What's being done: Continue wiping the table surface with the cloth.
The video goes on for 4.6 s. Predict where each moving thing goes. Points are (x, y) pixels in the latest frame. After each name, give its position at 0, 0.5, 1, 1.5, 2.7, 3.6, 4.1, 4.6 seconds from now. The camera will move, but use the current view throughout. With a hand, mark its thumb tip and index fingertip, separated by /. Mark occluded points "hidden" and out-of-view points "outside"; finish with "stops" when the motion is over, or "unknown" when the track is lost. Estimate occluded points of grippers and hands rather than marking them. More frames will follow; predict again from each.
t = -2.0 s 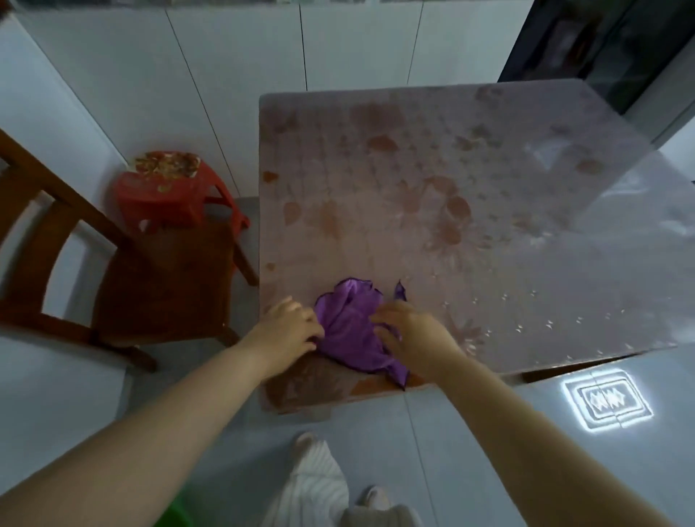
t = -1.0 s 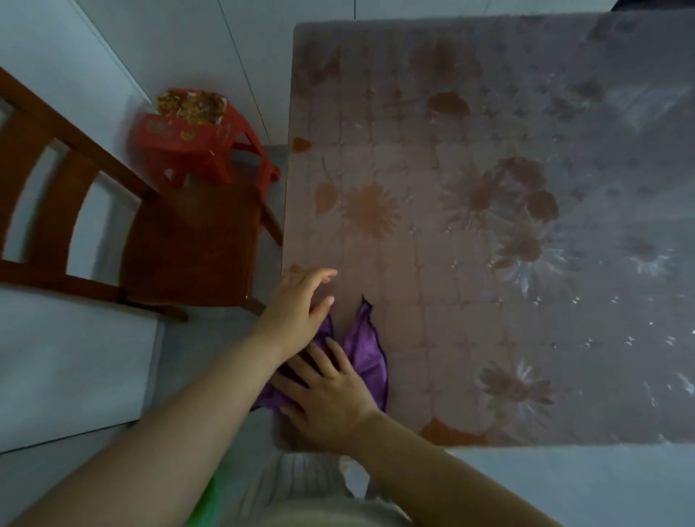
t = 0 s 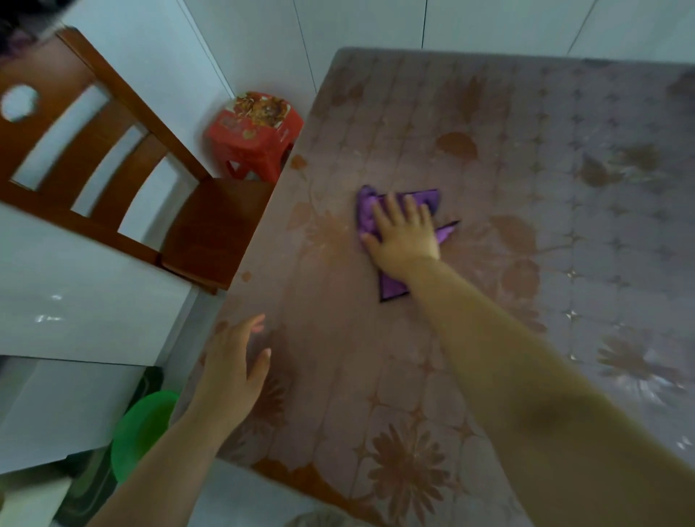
purple cleaning cloth: (400, 234) (503, 442) (316, 395) outside outside outside outside outside
left hand: (270, 346)/(265, 311) (280, 424)/(283, 377) (266, 496)/(272, 438) outside/(567, 477) outside outside outside outside
right hand: (364, 235)/(378, 202) (484, 456)/(493, 409) (288, 421)/(295, 374) outside outside outside outside outside

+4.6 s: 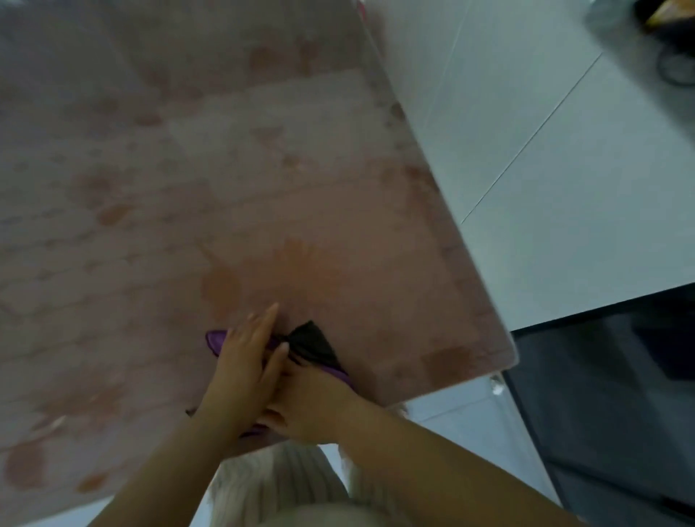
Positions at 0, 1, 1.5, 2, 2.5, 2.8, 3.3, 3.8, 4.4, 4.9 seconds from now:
purple cleaning cloth: (289, 359) (448, 274) (449, 283) (276, 353) (360, 260) (318, 234) (344, 158) (379, 187) (260, 150) (334, 97)
left hand: (288, 342)/(276, 303) (423, 288)/(380, 248) (474, 270)/(424, 250) (292, 314)/(241, 328) (378, 242)/(336, 248) (342, 197)/(301, 218) (359, 154)/(314, 147) (358, 215)/(324, 222) (385, 266)/(346, 275) (373, 185)/(344, 204)
right hand: (262, 406)/(251, 383) (429, 294)/(410, 258) (523, 240)/(512, 220) (459, 230)/(450, 215) (414, 180)/(394, 180) (385, 117)/(372, 118) (347, 149)/(312, 143) (406, 206)/(389, 222) (280, 192)/(230, 185) (354, 107)/(332, 127)

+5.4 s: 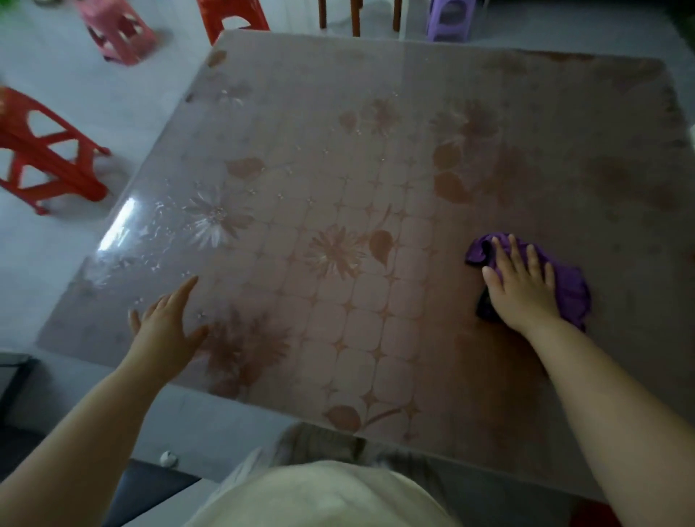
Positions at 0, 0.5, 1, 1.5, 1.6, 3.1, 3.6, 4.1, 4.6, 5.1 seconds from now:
purple cleaning cloth: (530, 280) (282, 262) (404, 357) (523, 351) (563, 383) (664, 326) (636, 351) (615, 133) (664, 261) (608, 68)
left hand: (208, 326)/(194, 275) (173, 343)/(154, 295) (289, 305)/(286, 271) (501, 346)/(493, 311) (548, 360)/(520, 320) (645, 444)/(592, 412) (646, 395)/(588, 373) (658, 305)/(582, 295) (636, 276)/(603, 254) (620, 140)/(581, 136)
right hand: (486, 266)/(497, 237) (230, 280)/(228, 249) (381, 370)/(379, 336) (475, 383)/(453, 352) (533, 421)/(500, 386) (632, 360)/(595, 325) (639, 381)/(592, 362) (614, 146)/(576, 133) (692, 299)/(643, 295) (612, 83)/(574, 80)

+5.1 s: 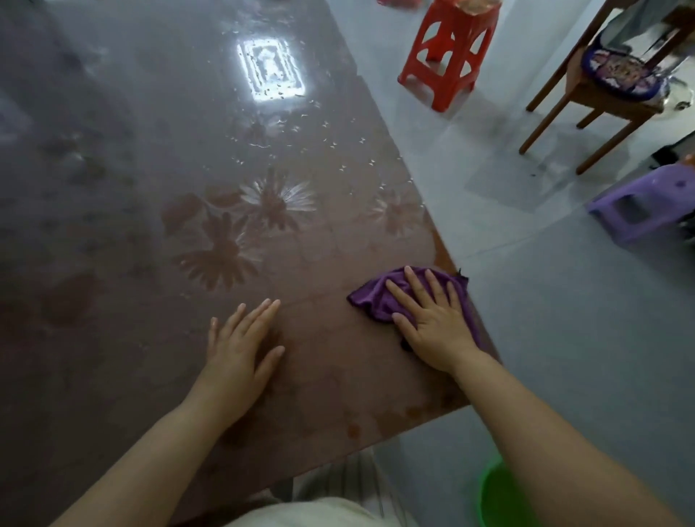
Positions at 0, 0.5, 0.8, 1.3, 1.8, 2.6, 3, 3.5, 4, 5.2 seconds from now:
purple cleaning cloth: (418, 302) (376, 294) (375, 194) (191, 324) (373, 268) (247, 213) (357, 246) (384, 222) (385, 210) (317, 35)
left hand: (283, 340)/(275, 297) (261, 321)/(246, 275) (185, 344)/(167, 301) (156, 354)/(131, 314) (441, 250)/(416, 227) (290, 184)/(244, 179) (402, 233)/(367, 235) (390, 203)/(378, 233) (418, 233)/(392, 281) (346, 103)/(314, 120)
right hand: (391, 312)/(390, 276) (353, 311)/(350, 275) (337, 191)/(343, 168) (151, 368)/(126, 334) (414, 314)/(384, 280) (494, 193)/(492, 182) (431, 129)/(426, 124) (371, 218)/(340, 231) (390, 191)/(373, 206) (329, 27)/(298, 41)

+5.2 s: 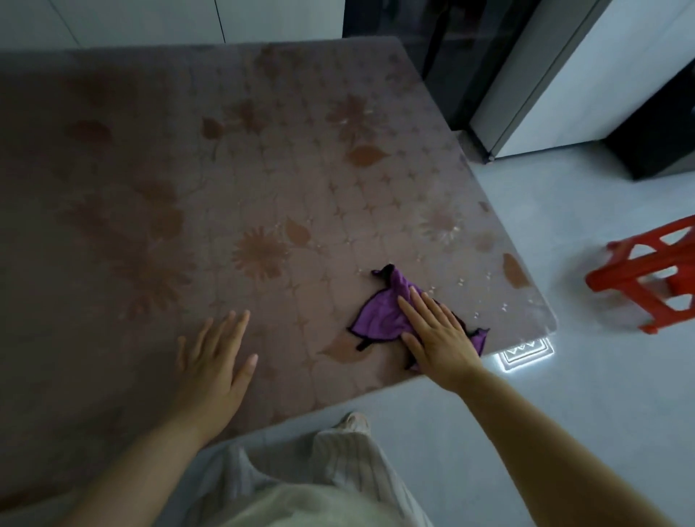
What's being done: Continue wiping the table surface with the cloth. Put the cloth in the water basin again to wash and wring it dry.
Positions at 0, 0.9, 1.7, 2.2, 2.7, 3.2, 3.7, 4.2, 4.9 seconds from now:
purple cleaning cloth: (404, 317) (447, 283) (446, 204) (303, 295) (446, 197) (214, 295) (53, 436) outside outside
left hand: (253, 355)/(245, 313) (375, 302)/(368, 262) (265, 291)/(246, 255) (261, 275)/(245, 245) (247, 287)/(228, 255) (129, 406)/(89, 383) outside outside outside
right hand: (405, 332)/(401, 293) (423, 279)/(427, 248) (416, 195)/(427, 176) (282, 318)/(261, 297) (430, 192)/(434, 170) (195, 326)/(194, 312) (7, 470)/outside outside outside

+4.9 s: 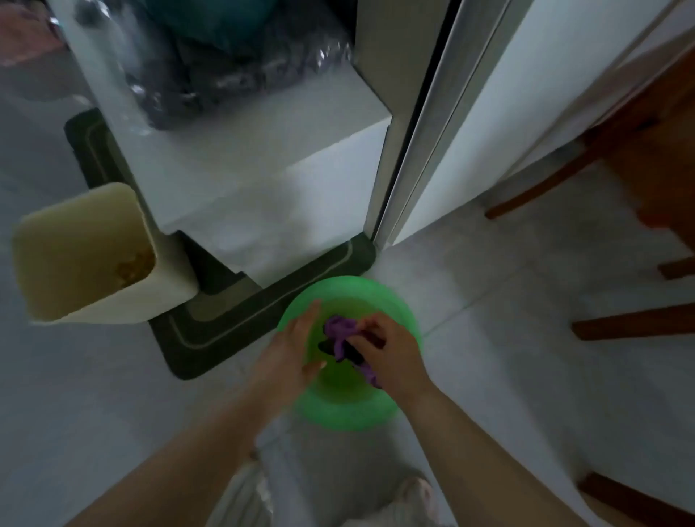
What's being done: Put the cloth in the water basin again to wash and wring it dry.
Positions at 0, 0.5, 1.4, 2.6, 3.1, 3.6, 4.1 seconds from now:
purple cleaning cloth: (347, 343) (337, 344) (352, 333) (358, 333) (355, 342) (369, 337) (361, 335)
left hand: (325, 358)/(314, 297) (333, 335)/(336, 312) (349, 335)/(356, 310) (347, 326)/(343, 315) (368, 325)/(360, 331) (382, 336)/(378, 337) (381, 334)/(389, 335)
right hand: (348, 342)/(353, 339) (338, 348)/(339, 340) (348, 347)/(364, 331) (363, 334)/(377, 328) (363, 332)/(366, 325) (378, 338)/(361, 322) (341, 335)/(350, 318)

